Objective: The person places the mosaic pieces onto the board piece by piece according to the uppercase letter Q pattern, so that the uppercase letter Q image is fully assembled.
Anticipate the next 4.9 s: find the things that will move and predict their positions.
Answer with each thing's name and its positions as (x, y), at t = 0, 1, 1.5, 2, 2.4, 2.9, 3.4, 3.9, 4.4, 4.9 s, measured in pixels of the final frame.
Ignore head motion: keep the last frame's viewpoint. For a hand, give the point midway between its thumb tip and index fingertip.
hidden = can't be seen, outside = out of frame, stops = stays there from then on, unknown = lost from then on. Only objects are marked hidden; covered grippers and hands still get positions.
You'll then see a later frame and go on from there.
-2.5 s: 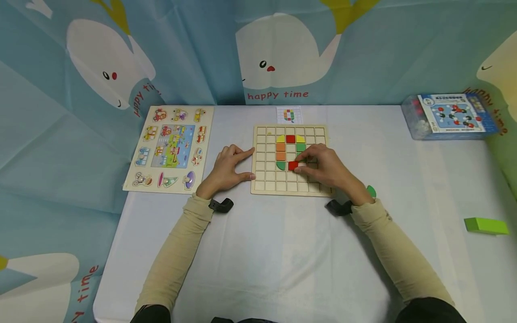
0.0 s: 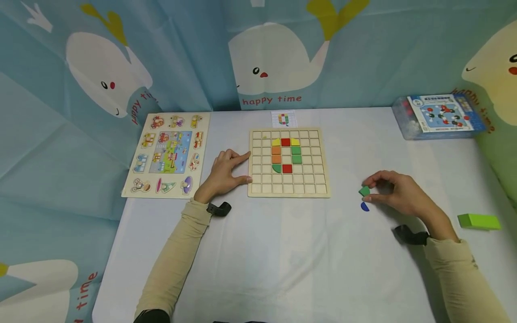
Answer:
green quarter-circle mosaic piece: (364, 191) (366, 183) (357, 173) (341, 167) (329, 166) (318, 166) (306, 168) (299, 169) stops
right hand: (377, 194) (375, 184) (367, 174) (351, 169) (338, 168) (327, 166) (315, 168) (310, 169) stops

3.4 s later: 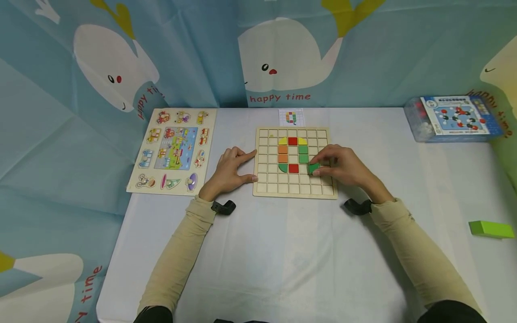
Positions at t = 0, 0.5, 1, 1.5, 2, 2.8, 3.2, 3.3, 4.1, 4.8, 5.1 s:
blue semicircle mosaic piece: (372, 209) (372, 209) (372, 209) (372, 209) (372, 209) (371, 208) (368, 205) (367, 205) (362, 205) (327, 187) (316, 180)
right hand: (323, 169) (317, 170) (316, 168) (317, 168) (353, 176) (390, 211) (383, 210) (383, 210) (376, 209) (341, 192) (329, 185)

